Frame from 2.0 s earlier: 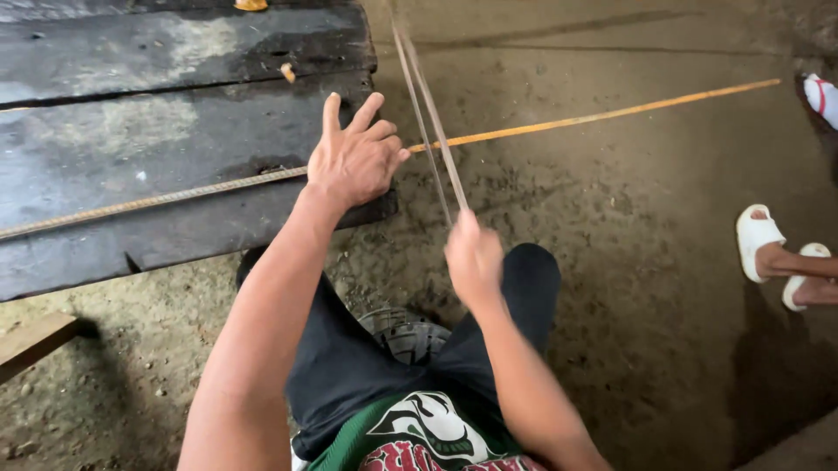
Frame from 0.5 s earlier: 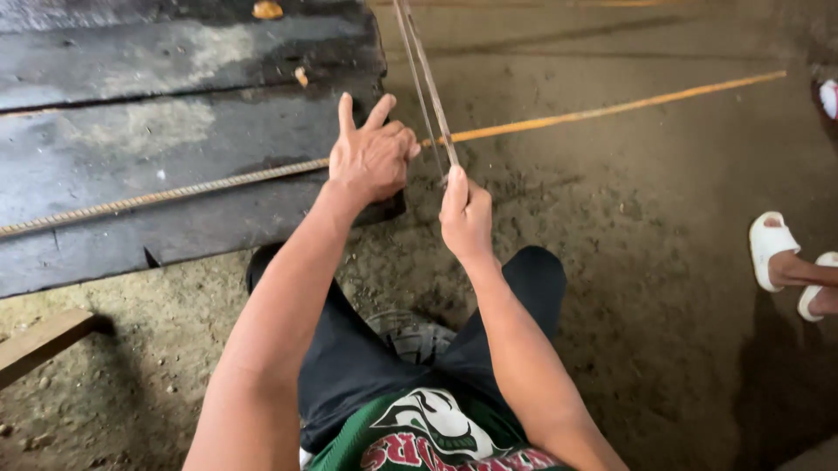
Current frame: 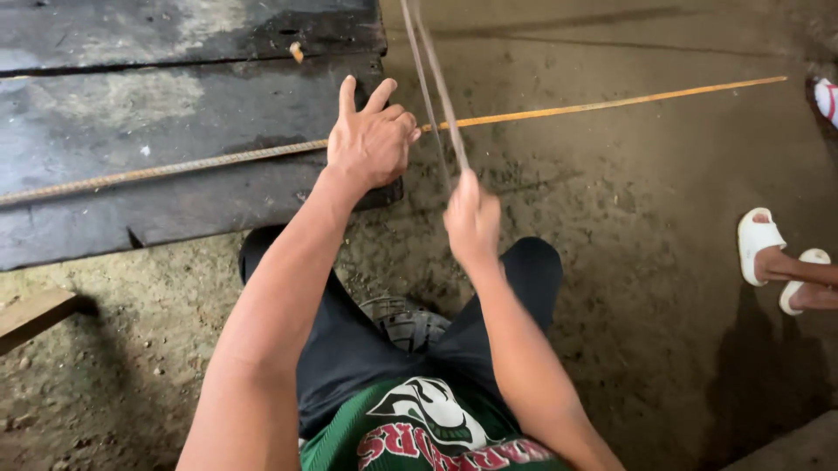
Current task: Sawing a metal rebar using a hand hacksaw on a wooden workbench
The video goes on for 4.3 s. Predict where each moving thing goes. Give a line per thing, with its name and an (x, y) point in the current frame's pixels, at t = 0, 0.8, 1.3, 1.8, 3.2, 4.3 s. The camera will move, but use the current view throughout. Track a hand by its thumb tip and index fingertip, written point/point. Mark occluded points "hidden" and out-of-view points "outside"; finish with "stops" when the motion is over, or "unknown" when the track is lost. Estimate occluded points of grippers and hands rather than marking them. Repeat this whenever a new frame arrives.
hacksaw with smooth gray metal frame: (436, 92) (441, 116) (434, 79) (436, 65) (430, 85) (434, 84)
right hand: (468, 188)/(471, 224) (469, 214)/(468, 254) (453, 173)/(455, 207) (459, 157)/(460, 189) (463, 184)/(452, 220) (467, 180)/(465, 225)

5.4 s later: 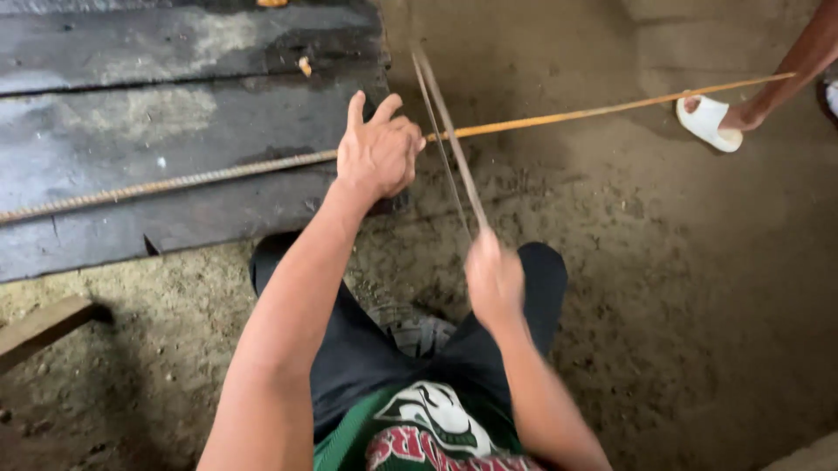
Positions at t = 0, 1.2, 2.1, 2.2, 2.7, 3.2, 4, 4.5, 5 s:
hacksaw with smooth gray metal frame: (452, 157) (455, 172) (432, 75) (435, 89) (440, 108) (443, 147) (428, 73) (465, 163) (426, 86)
right hand: (488, 248)/(478, 286) (489, 257)/(486, 295) (457, 171)/(443, 209) (461, 189)/(452, 227) (462, 218)/(459, 228) (479, 246)/(478, 261) (467, 155)/(454, 197) (503, 238)/(494, 278) (469, 154)/(458, 192)

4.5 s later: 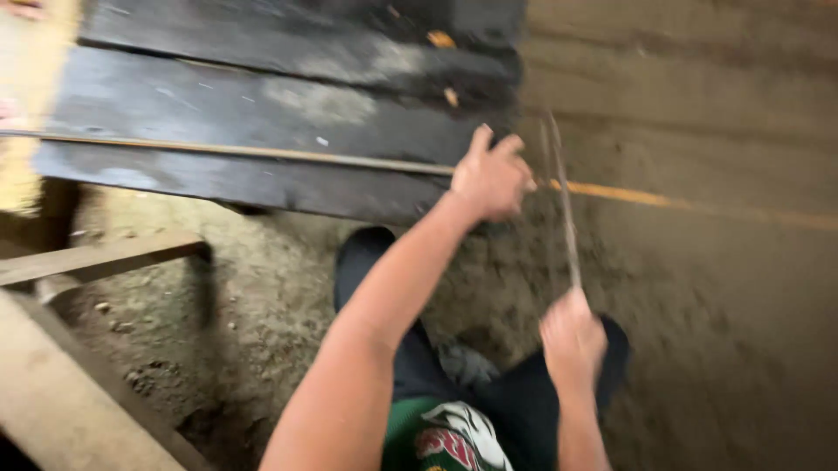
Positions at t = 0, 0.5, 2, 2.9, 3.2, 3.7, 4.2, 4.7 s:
hacksaw with smooth gray metal frame: (562, 212) (547, 138) (549, 130) (547, 236) (554, 138) (560, 158) (557, 188) (554, 197)
right hand: (578, 291)/(557, 326) (568, 205)/(545, 237) (565, 207)/(547, 247) (556, 331)/(550, 359) (562, 217)/(546, 251) (565, 237)/(546, 264) (560, 273)/(542, 302) (561, 281)/(540, 307)

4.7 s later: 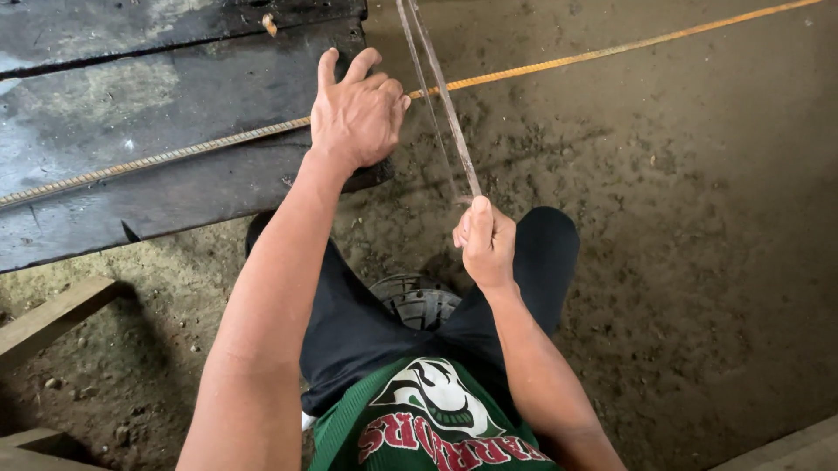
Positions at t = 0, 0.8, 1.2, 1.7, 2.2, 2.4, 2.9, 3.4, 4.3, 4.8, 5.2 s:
hacksaw with smooth gray metal frame: (443, 110) (452, 154) (434, 89) (434, 71) (423, 46) (449, 129) (434, 82) (450, 152) (416, 58) (457, 161) (439, 94)
left hand: (404, 98)/(390, 103) (409, 99)/(393, 105) (410, 98)/(398, 105) (415, 99)/(403, 104) (411, 99)/(401, 102) (409, 101)/(403, 104) (409, 98)/(399, 101) (412, 98)/(395, 97) (371, 82)/(363, 35) (360, 63)/(341, 10) (365, 60)/(342, 6)
right hand: (479, 206)/(469, 239) (502, 254)/(493, 291) (473, 190)/(481, 220) (480, 161)/(482, 186) (454, 136)/(462, 176) (489, 231)/(493, 266) (471, 182)/(477, 215) (484, 264)/(478, 295) (463, 149)/(459, 203) (501, 261)/(500, 296) (472, 201)/(478, 222)

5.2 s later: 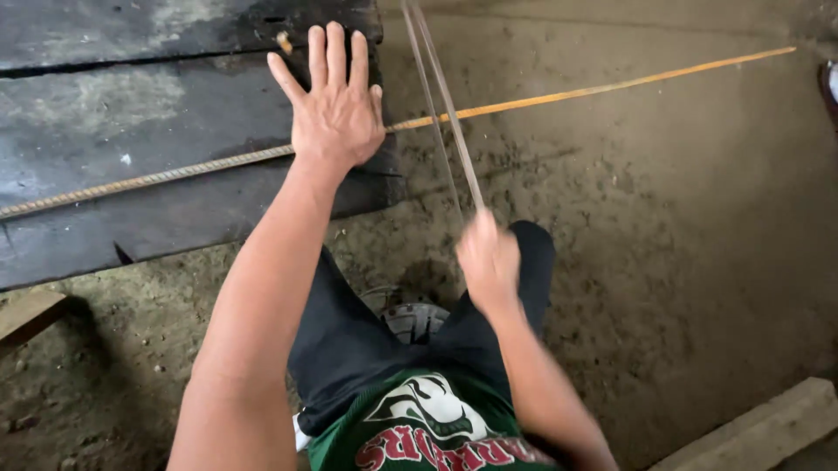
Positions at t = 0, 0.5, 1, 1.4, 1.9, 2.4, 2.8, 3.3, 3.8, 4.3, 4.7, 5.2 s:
hacksaw with smooth gray metal frame: (445, 120) (435, 69) (438, 61) (449, 168) (449, 145) (453, 163) (425, 59) (428, 77) (464, 185) (438, 76) (466, 192) (468, 201)
left hand: (376, 84)/(356, 30) (378, 89)/(358, 34) (377, 100)/(356, 42) (374, 96)/(363, 37) (371, 77)/(355, 23) (371, 75)/(342, 18) (392, 108)/(387, 96) (416, 133)/(399, 128) (421, 130)/(401, 128) (407, 131)/(391, 134) (412, 132)/(393, 137) (411, 133)/(389, 141)
right hand: (474, 224)/(479, 245) (482, 188)/(479, 209) (460, 149)/(450, 176) (478, 284)/(471, 312) (490, 244)/(486, 259) (493, 261)/(489, 296) (465, 143)/(454, 195) (461, 168)/(447, 211) (492, 285)/(478, 324) (461, 156)/(450, 207) (492, 295)/(485, 321) (497, 308)/(491, 326)

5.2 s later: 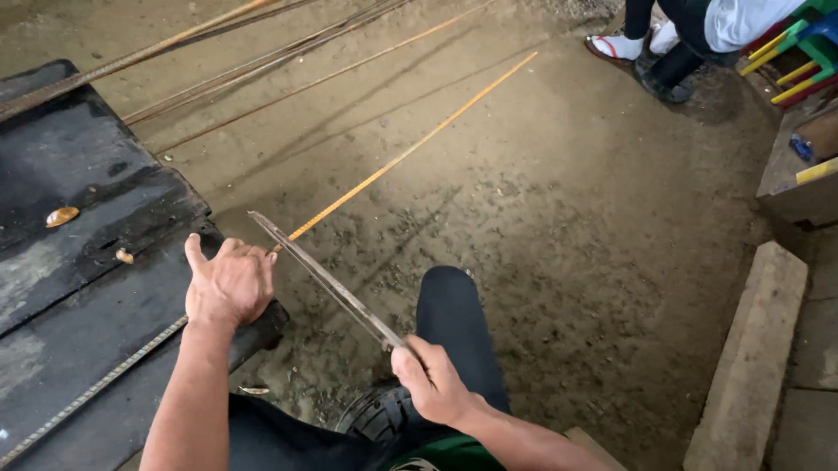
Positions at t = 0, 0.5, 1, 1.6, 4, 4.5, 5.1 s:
hacksaw with smooth gray metal frame: (330, 285) (330, 285) (326, 289) (328, 287) outside stops

